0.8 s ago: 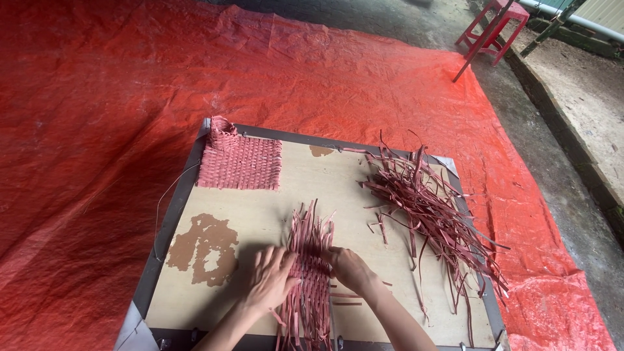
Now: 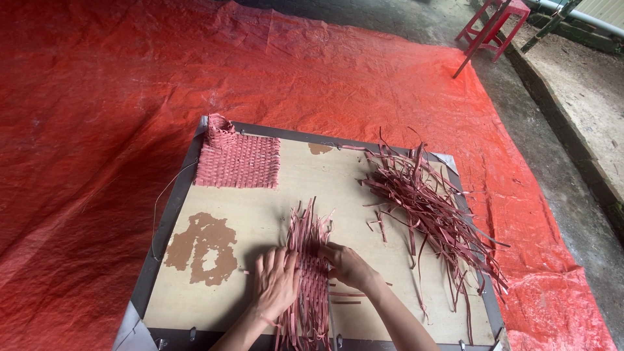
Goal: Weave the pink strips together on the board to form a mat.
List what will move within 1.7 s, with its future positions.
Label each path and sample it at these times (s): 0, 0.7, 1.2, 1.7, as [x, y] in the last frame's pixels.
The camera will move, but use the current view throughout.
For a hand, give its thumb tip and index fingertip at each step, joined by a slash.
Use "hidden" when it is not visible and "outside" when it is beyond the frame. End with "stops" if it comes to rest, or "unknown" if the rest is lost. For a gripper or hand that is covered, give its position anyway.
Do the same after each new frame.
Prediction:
left hand: [299, 270]/[294, 252] [299, 271]/[296, 249] [297, 270]/[298, 252] [284, 268]/[280, 257]

